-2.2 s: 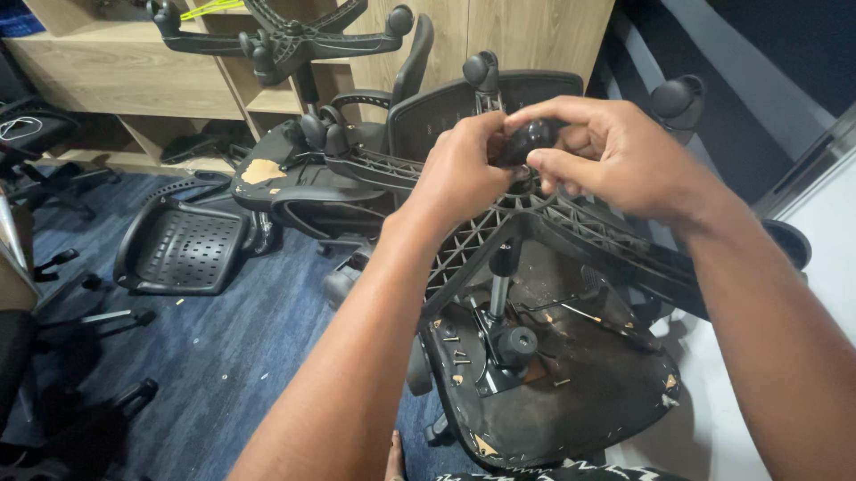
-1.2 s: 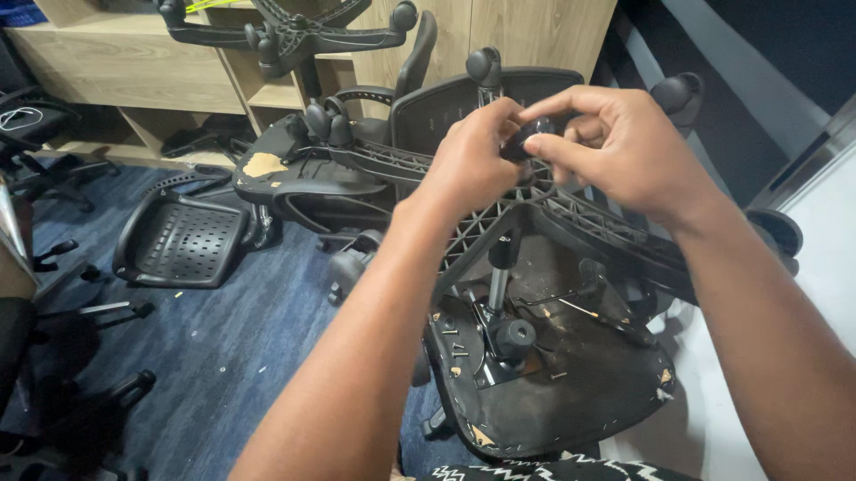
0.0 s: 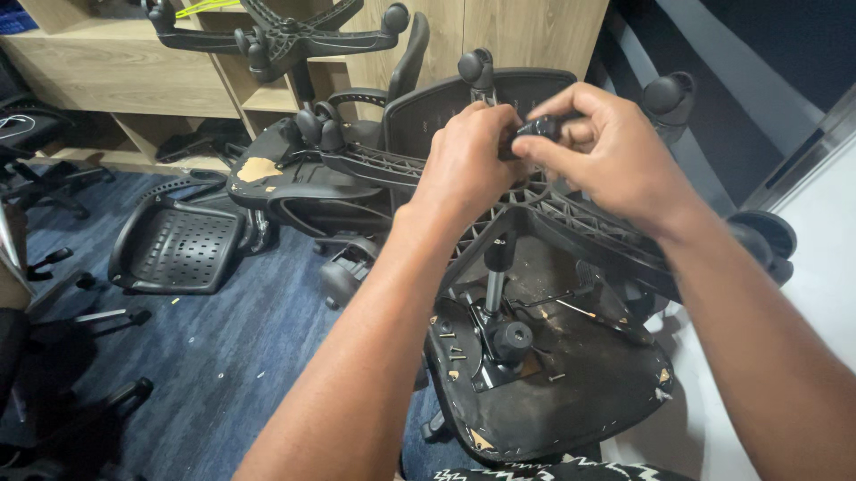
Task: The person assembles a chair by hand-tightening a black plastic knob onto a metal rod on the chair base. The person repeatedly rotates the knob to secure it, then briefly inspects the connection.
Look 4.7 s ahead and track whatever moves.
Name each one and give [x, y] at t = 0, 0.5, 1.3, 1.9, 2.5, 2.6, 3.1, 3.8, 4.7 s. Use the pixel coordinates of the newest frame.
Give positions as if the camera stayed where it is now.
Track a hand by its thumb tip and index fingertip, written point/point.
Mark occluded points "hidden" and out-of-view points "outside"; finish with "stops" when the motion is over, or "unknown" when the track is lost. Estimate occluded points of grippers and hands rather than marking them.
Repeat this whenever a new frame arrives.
black plastic knob handle: [532, 134] [534, 130] [529, 140] [539, 130] [534, 127] [540, 128] [549, 124] [533, 122] [532, 134]
left hand: [523, 165]/[512, 130] [522, 163]/[512, 133] [526, 178]/[515, 134] [524, 173]/[512, 140] [525, 157]/[518, 125] [529, 159]/[519, 118] [529, 160]/[526, 117] [524, 163]/[514, 118] [531, 167]/[520, 126]
right hand: [525, 150]/[534, 128] [523, 149]/[533, 121] [529, 148]/[532, 132] [532, 139]/[543, 124] [527, 144]/[553, 119] [534, 153]/[527, 108] [540, 138]/[536, 115] [523, 137]/[537, 118] [527, 134]/[550, 124]

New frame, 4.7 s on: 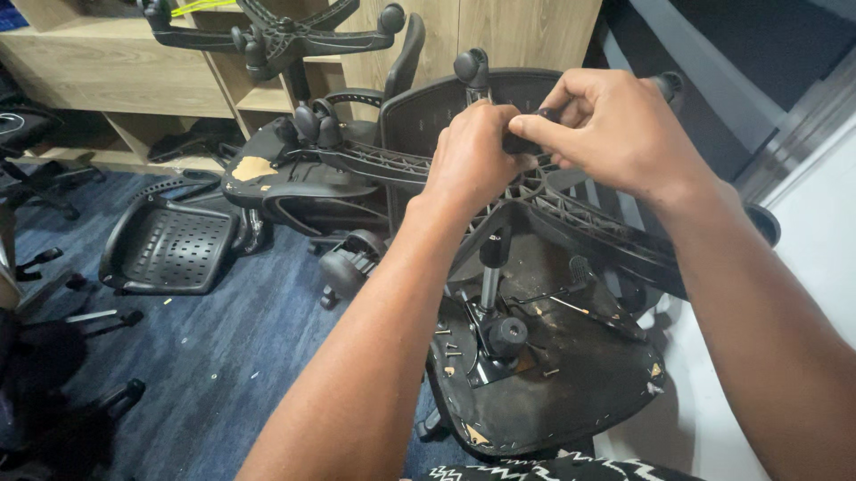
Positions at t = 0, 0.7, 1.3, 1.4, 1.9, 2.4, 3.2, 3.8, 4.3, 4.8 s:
black plastic knob handle: [530, 131] [538, 131] [531, 140] [531, 139] [533, 131] [535, 131] [541, 131] [541, 138] [543, 139] [542, 146]
right hand: [525, 131]/[547, 122] [536, 137]/[540, 110] [530, 128]/[545, 125] [522, 123]/[534, 121] [527, 126]/[540, 125] [534, 117]/[551, 125] [548, 123]/[558, 116] [548, 114]/[566, 137] [542, 126]/[568, 147] [548, 121]/[568, 157]

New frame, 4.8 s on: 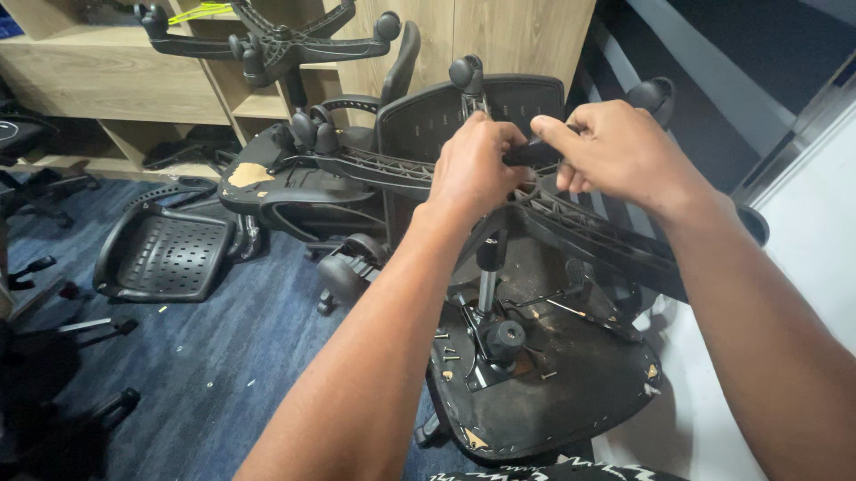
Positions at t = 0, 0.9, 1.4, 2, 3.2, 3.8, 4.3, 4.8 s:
black plastic knob handle: [536, 151] [538, 155] [540, 152] [542, 151] [553, 135] [546, 148] stops
left hand: [523, 180]/[518, 144] [531, 186]/[517, 143] [532, 182]/[521, 144] [534, 175]/[523, 146] [535, 168]/[530, 126] [549, 170]/[529, 133] [550, 177]/[532, 138] [539, 180]/[529, 135]
right hand: [542, 126]/[562, 162] [536, 134]/[561, 172] [538, 135]/[561, 165] [544, 134]/[566, 174] [549, 132]/[550, 133] [545, 133]/[566, 168] [546, 130]/[566, 176] [541, 135]/[562, 160]

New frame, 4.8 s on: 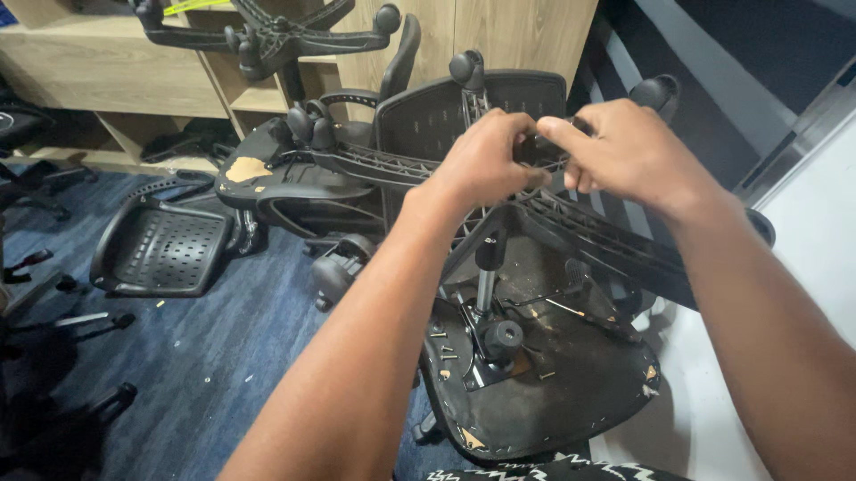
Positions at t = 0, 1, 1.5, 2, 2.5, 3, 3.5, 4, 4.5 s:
black plastic knob handle: [544, 147] [540, 145] [546, 144] [553, 151] [547, 149] [542, 148] [549, 144] [517, 95] [465, 115]
black five-legged chair base with casters: [518, 186] [518, 186] [522, 185] [523, 188] [522, 190] [514, 190] [516, 189] [515, 170] [488, 182]
left hand: [541, 178]/[532, 131] [533, 172]/[526, 130] [547, 174]/[529, 140] [549, 185]/[534, 133] [543, 187]/[533, 140] [532, 188]/[524, 143] [529, 169]/[522, 145] [481, 116]/[484, 86] [438, 147]/[448, 118]
right hand: [545, 132]/[566, 158] [541, 134]/[566, 166] [556, 121]/[572, 168] [563, 122]/[575, 171] [558, 126]/[573, 169] [548, 130]/[567, 168] [556, 134]/[565, 157] [527, 104]/[516, 82] [464, 123]/[456, 106]

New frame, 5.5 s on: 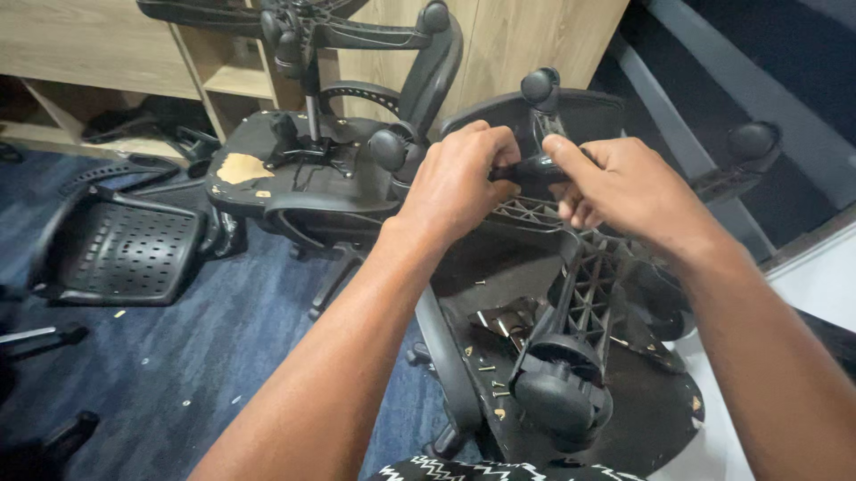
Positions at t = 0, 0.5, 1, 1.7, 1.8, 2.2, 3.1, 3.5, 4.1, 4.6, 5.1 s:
black plastic knob handle: [532, 170] [519, 168] [516, 175] [531, 164] [528, 171] [537, 168] [544, 172] [533, 181] [543, 164] stops
right hand: [554, 152]/[558, 195] [538, 156]/[554, 197] [534, 154]/[538, 192] [543, 182]/[535, 158] [545, 165]/[551, 190] [545, 181]/[537, 168] [555, 178]/[554, 173] [554, 169]/[549, 190] [549, 182]/[547, 158] [551, 166]/[547, 129] [543, 182]/[537, 131]

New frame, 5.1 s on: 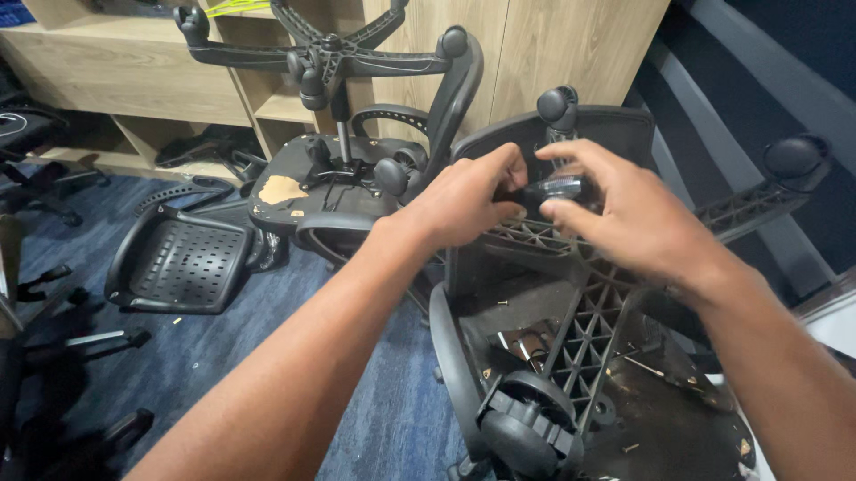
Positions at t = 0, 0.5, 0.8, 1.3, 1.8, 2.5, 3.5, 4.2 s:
black plastic knob handle: [551, 192] [547, 172] [546, 192] [547, 203] [545, 195] [556, 193] [550, 178] [554, 186]
left hand: [519, 215]/[518, 175] [514, 194]/[507, 163] [522, 219]/[525, 182] [520, 225]/[526, 193] [523, 234]/[521, 185] [514, 215]/[510, 182] [520, 207]/[514, 176] [518, 215]/[517, 182]
right hand: [544, 207]/[541, 154] [543, 196]/[540, 142] [553, 179]/[566, 193] [564, 164]/[547, 195] [554, 181]/[572, 211] [566, 190]/[570, 196] [567, 169]/[575, 188] [561, 190]/[552, 164]

